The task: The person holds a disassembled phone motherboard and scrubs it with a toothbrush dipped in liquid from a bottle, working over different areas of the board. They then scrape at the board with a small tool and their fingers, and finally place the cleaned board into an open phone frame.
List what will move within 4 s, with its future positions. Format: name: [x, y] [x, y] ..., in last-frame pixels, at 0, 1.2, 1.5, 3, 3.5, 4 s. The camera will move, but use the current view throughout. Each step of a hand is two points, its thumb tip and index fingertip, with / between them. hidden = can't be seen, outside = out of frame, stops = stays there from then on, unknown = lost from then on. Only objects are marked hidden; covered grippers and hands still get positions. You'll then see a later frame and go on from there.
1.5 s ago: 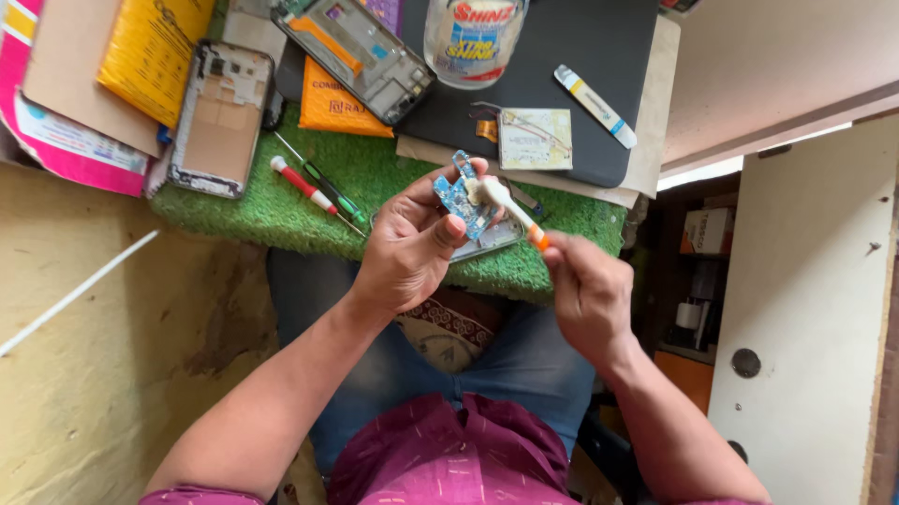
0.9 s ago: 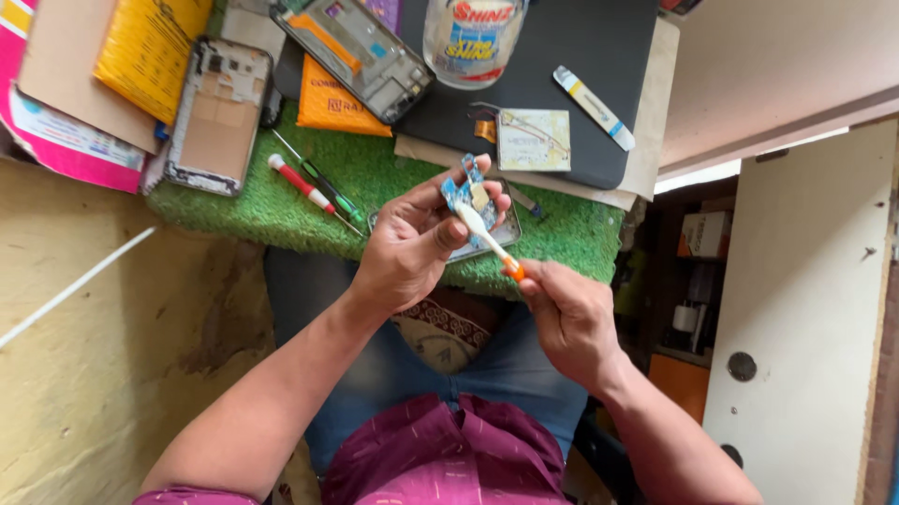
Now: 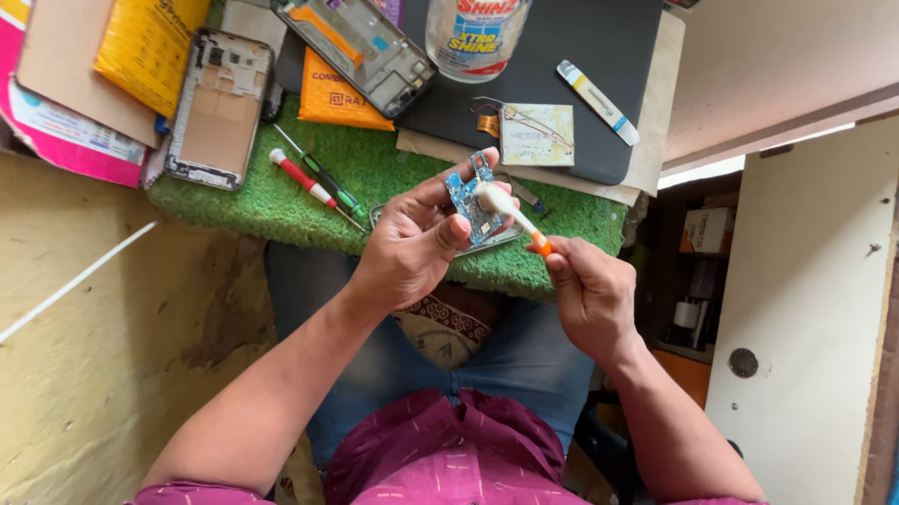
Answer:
blue phone motherboard: [475, 202] [454, 194] [464, 205] [489, 239] [491, 241] [492, 246]
orange and white toothbrush: [538, 240] [487, 231] [469, 221] stops
small metal scraper blade: [525, 195] hidden hidden [503, 241] stops
left hand: [458, 223]/[485, 161] [439, 214]/[462, 151] [443, 223]/[472, 163] [466, 242]/[504, 200] [464, 242]/[504, 207] [463, 244]/[509, 218]
right hand: [548, 253]/[537, 244] [536, 206]/[541, 189] [551, 202]/[557, 198] [527, 248]/[506, 243] [529, 241]/[509, 241] [531, 238]/[517, 233]

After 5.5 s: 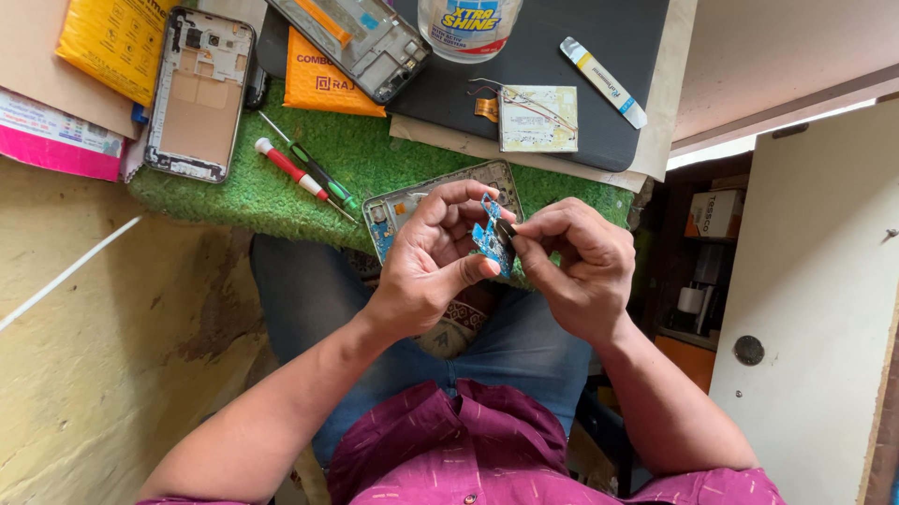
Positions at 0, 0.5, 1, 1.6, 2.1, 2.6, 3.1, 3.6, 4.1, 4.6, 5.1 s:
small metal scraper blade: [508, 229] [511, 227] [509, 227] [509, 241] [515, 234] [519, 232] [510, 247] [512, 247] [511, 248] [518, 239] [519, 241]
left hand: [491, 267]/[487, 193] [477, 254]/[475, 175] [480, 258]/[488, 185] [482, 260]/[491, 187] [486, 263]/[494, 190] [487, 266]/[499, 196] [486, 266]/[497, 196] [488, 267]/[498, 197] [486, 268]/[501, 199] stops
right hand: [518, 238]/[525, 235] [521, 232]/[525, 225] [520, 241]/[515, 230] [520, 247]/[523, 242] [526, 245]/[527, 237] [526, 241]/[532, 239] [519, 255]/[523, 253] [519, 255]/[527, 253] [519, 258]/[526, 254] [518, 248]/[528, 248] [528, 246]/[531, 245]

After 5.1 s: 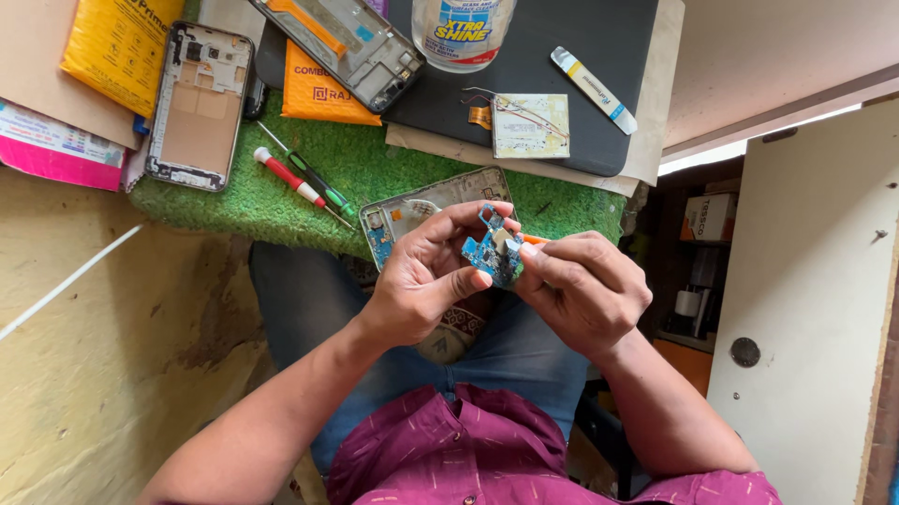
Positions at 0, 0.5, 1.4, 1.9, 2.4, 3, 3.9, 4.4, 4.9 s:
small metal scraper blade: [515, 245] [515, 250] [511, 254] [512, 248] [506, 257] [508, 253] [507, 258] stops
left hand: [487, 276]/[502, 207] [485, 277]/[498, 206] [491, 281]/[503, 211] [489, 284]/[503, 213] [493, 283]/[507, 213] [468, 267]/[512, 226] [461, 262]/[518, 242] stops
right hand: [524, 250]/[527, 250] [522, 252]/[526, 254] [516, 260]/[524, 261] [520, 257]/[525, 253] [512, 265]/[520, 263] [515, 264]/[518, 258] [513, 269]/[516, 264] [511, 273]/[518, 272] [512, 275]/[517, 272]

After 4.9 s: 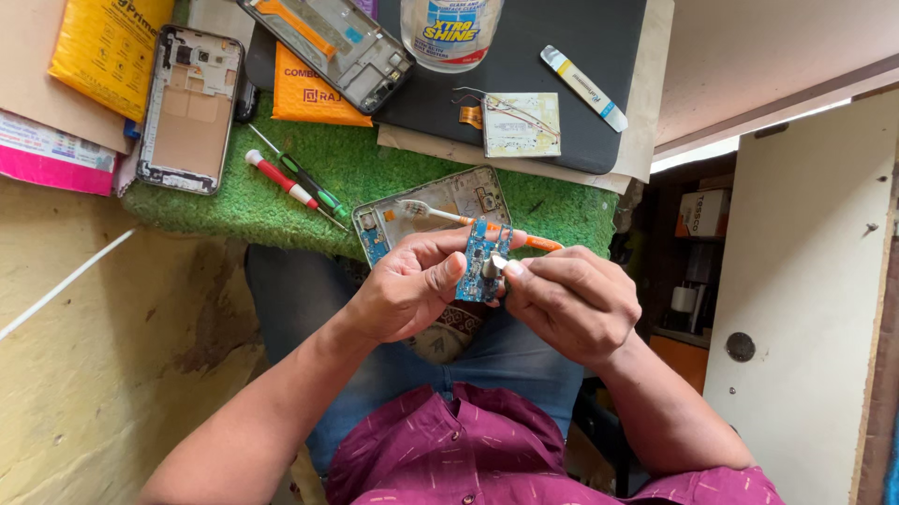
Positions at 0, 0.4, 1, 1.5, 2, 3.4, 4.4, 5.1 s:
small metal scraper blade: [501, 262] [497, 266] [498, 265] [498, 263] [497, 267] [493, 271] [493, 280] [489, 280]
right hand: [507, 273]/[511, 271] [500, 284]/[505, 274] [500, 282]/[508, 274] [501, 278]/[508, 270] [500, 284]/[504, 275] [498, 284]/[501, 276] [503, 284]/[502, 282] [496, 295]/[496, 284]

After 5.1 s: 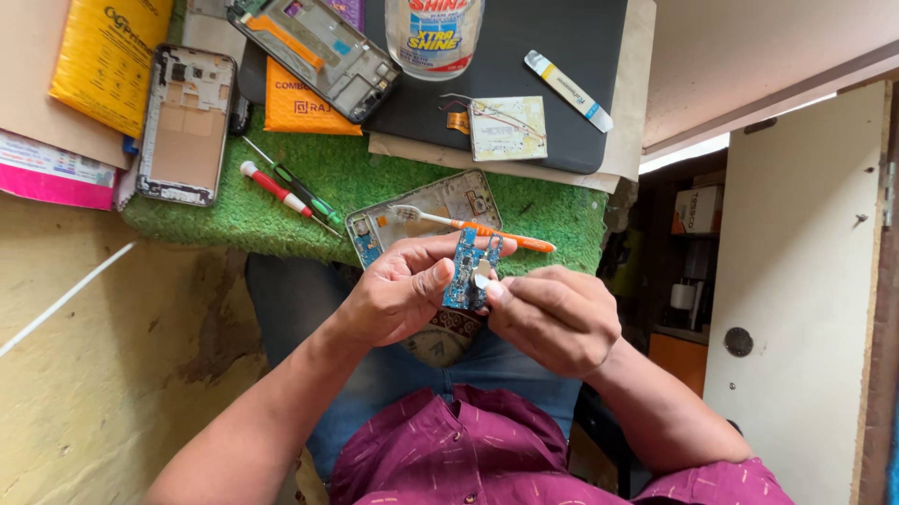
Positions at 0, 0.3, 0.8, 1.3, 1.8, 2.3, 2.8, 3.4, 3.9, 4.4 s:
blue phone motherboard: [471, 269] [470, 271] [467, 257] [431, 208] [423, 203] [413, 198] [417, 205] [418, 205] [432, 212] [440, 214]
orange and white toothbrush: [471, 227] [471, 227] [471, 227] [471, 227] [471, 227] [475, 223] [490, 221] [495, 215] [495, 212] [489, 209]
small metal scraper blade: [483, 282] [485, 278] [498, 257] [550, 166] [545, 178] [540, 191] stops
left hand: [442, 264]/[501, 247] [440, 263]/[501, 248] [434, 266]/[484, 219] [411, 221]/[438, 165] [406, 221]/[432, 159] [396, 217]/[426, 159] [405, 231]/[429, 166] [413, 228]/[425, 164] [422, 231]/[440, 174] [429, 231]/[442, 166]
right hand: [491, 297]/[491, 286] [490, 293]/[496, 285] [515, 268]/[511, 255] [558, 176]/[565, 171] [551, 184]/[557, 180] [489, 234]/[495, 223] [506, 234]/[492, 222] [513, 230]/[504, 217] [505, 229]/[498, 213] [496, 232]/[486, 216]

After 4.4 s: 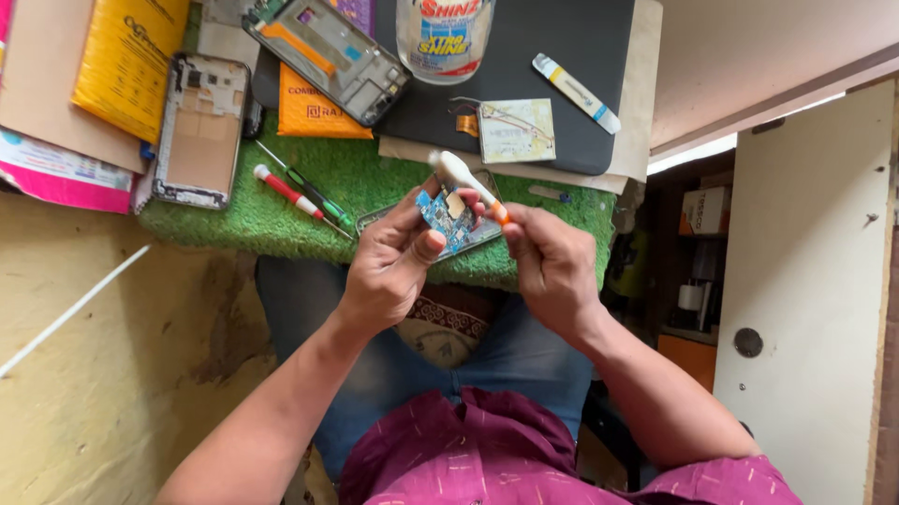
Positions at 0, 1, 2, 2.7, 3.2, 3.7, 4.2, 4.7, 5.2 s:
blue phone motherboard: [448, 216] [438, 209] [455, 222] [452, 226] [444, 220] [432, 206] [441, 221] [432, 214] [417, 199]
orange and white toothbrush: [497, 210] [482, 250] [501, 228] [512, 220] [506, 219] [486, 254] [501, 236] [513, 231] [491, 252]
left hand: [437, 233]/[450, 168] [437, 241]/[447, 171] [446, 242]/[453, 182] [449, 248]/[461, 187] [439, 242]/[453, 182] [425, 231]/[438, 168] [430, 239]/[441, 173] [422, 233]/[435, 167] [401, 222]/[419, 158]
right hand: [503, 233]/[493, 218] [499, 256]/[493, 245] [517, 235]/[507, 225] [522, 232]/[513, 221] [515, 236]/[505, 226] [498, 263]/[489, 255] [513, 246]/[503, 238] [522, 245]/[513, 237] [511, 259]/[505, 251]

